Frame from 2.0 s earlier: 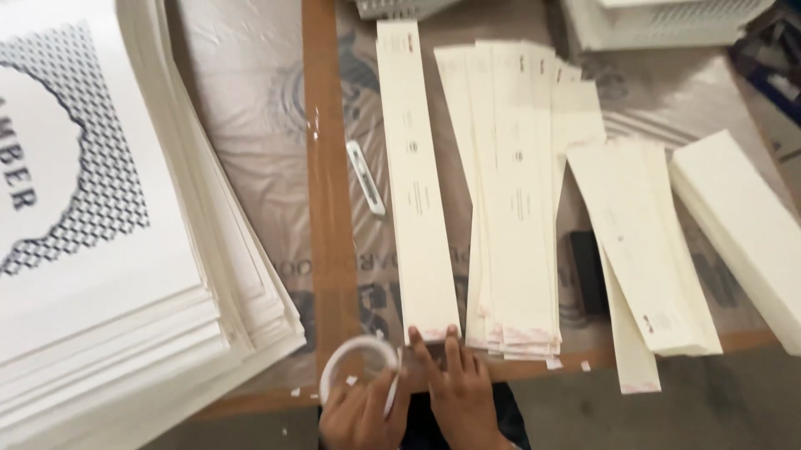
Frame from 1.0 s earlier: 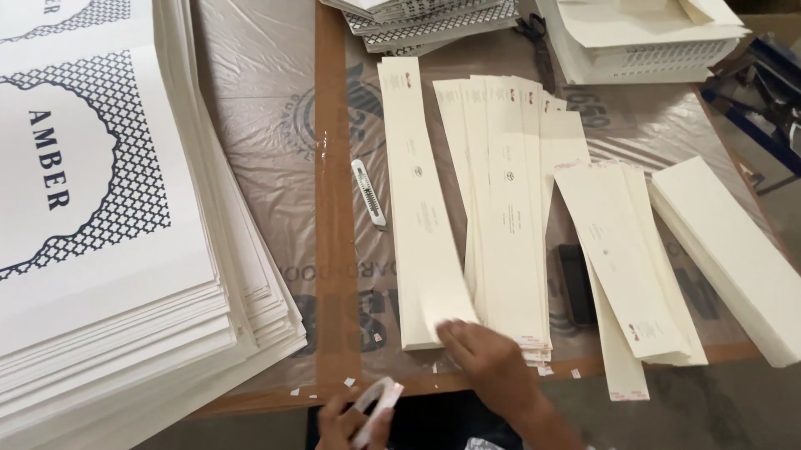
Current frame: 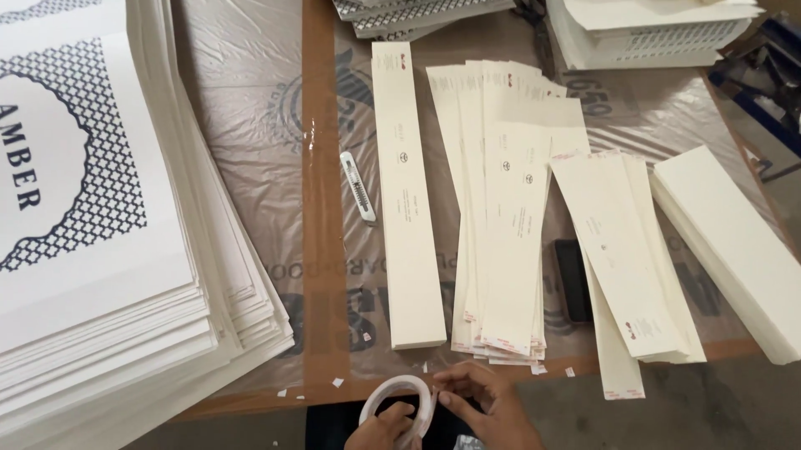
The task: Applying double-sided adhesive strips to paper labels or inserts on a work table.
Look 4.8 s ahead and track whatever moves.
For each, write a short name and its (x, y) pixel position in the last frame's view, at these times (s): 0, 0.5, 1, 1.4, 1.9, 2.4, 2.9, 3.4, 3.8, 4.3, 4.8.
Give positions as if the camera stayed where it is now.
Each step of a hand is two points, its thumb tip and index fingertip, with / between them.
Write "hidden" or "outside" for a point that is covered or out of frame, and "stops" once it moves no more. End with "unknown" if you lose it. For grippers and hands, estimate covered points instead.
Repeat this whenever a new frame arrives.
roll of double-sided tape: (397, 410) (397, 419) (377, 435) (348, 385) (352, 360) (350, 368) (354, 333) (354, 325) stops
left hand: (411, 434)/(406, 412) (414, 439)/(406, 408) (393, 435)/(388, 411) (390, 394)/(374, 357) (383, 384)/(376, 352) (378, 386)/(380, 368) (390, 346)/(384, 328) (392, 335)/(380, 314) stops
right hand: (442, 396)/(438, 384) (435, 405)/(433, 395) (439, 408)/(442, 388) (443, 387)/(450, 371) (442, 370)/(451, 347) (438, 376)/(449, 357) (445, 337)/(454, 318) (442, 327)/(457, 313) (439, 328)/(456, 310) (434, 326)/(457, 310) (437, 347)/(423, 331)

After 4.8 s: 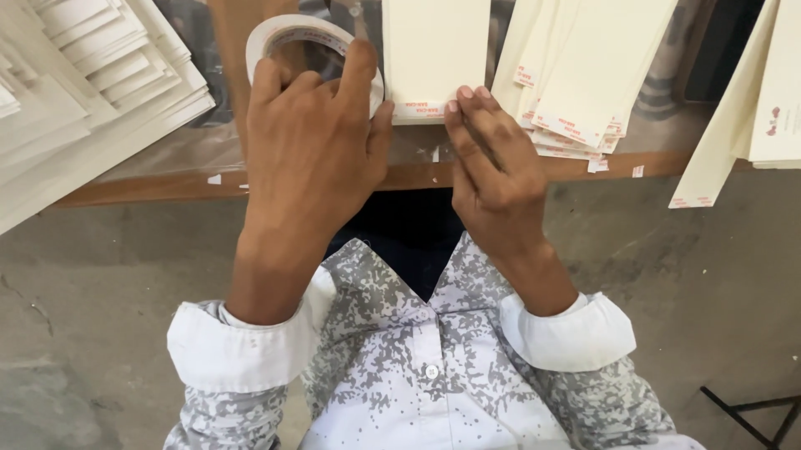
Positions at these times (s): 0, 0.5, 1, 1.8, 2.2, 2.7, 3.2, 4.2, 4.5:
roll of double-sided tape: (314, 67) (319, 72) (317, 148) (294, 201) (296, 207) (299, 207) (309, 212) (309, 216) (299, 205)
long cream paper label: (437, 44) (437, 44) (437, 44) outside outside outside outside outside outside
left hand: (387, 100)/(363, 45) (393, 104)/(363, 52) (374, 168)/(345, 149) (330, 209)/(297, 185) (327, 212)/(295, 192) (336, 212)/(303, 192) (341, 217)/(310, 190) (336, 219)/(298, 197) (329, 213)/(249, 172)
right hand: (464, 136)/(449, 103) (444, 151)/(406, 105) (445, 147)/(416, 91) (452, 115)/(442, 83) (473, 135)/(479, 110) (454, 137)/(445, 92) (439, 163)/(447, 153) (481, 165)/(484, 140) (585, 180)/(595, 160)

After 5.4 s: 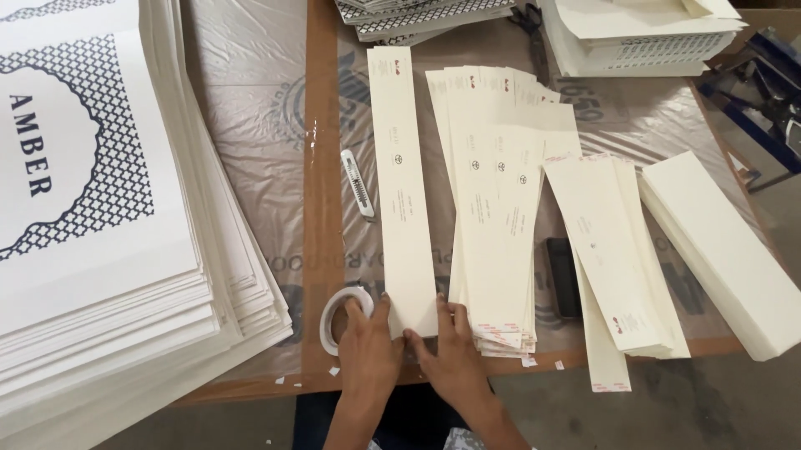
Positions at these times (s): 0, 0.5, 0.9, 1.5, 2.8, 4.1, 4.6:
roll of double-sided tape: (348, 320) (351, 317) (351, 316) (349, 372) (405, 424) (354, 379) (352, 370)
left hand: (400, 338)/(382, 294) (392, 336)/(387, 310) (399, 341)/(388, 323) (400, 401)/(372, 360) (417, 426)/(397, 404) (392, 403)/(373, 381) (381, 387)/(371, 381)
right hand: (410, 331)/(441, 296) (426, 335)/(442, 295) (429, 333)/(438, 303) (403, 366)/(410, 320) (421, 423)/(430, 402) (448, 392)/(453, 389) (455, 374)/(462, 372)

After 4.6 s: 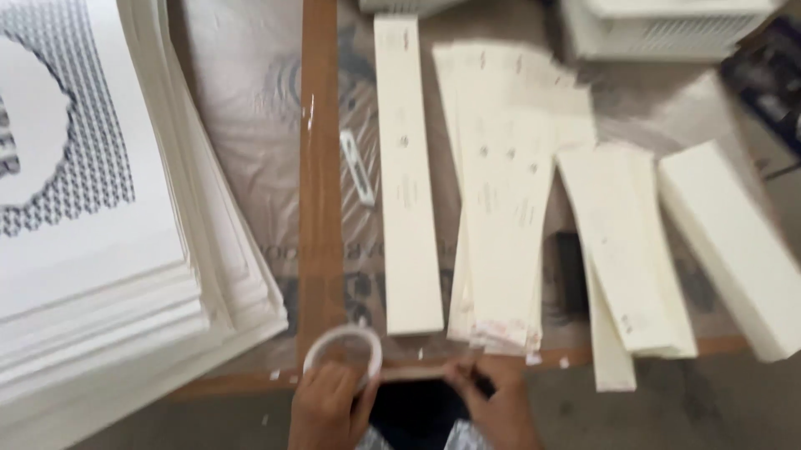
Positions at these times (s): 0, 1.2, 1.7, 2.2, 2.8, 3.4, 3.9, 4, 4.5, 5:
roll of double-sided tape: (343, 360) (334, 323) (336, 317) (336, 321) (293, 364) (306, 399) (307, 393) (311, 386) (340, 390) (360, 388)
long cream paper label: (405, 175) (405, 175) (405, 175) (405, 175) (405, 175) (398, 179) (440, 194) (459, 203) (525, 199) (525, 202)
left hand: (373, 379)/(362, 372) (378, 324)/(368, 323) (380, 320)/(370, 318) (379, 326)/(372, 323) (339, 363)/(328, 370) (347, 401)/(340, 396) (347, 398)/(336, 392) (351, 392)/(340, 387) (378, 394)/(368, 391) (385, 398)/(379, 379)
right hand: (451, 365)/(457, 363) (431, 321)/(435, 319) (430, 315)/(456, 317) (420, 344)/(397, 323) (412, 362)/(391, 316) (414, 326)/(406, 305) (538, 341)/(528, 320) (543, 349)/(535, 331) (520, 349)/(503, 317) (406, 397)/(403, 366)

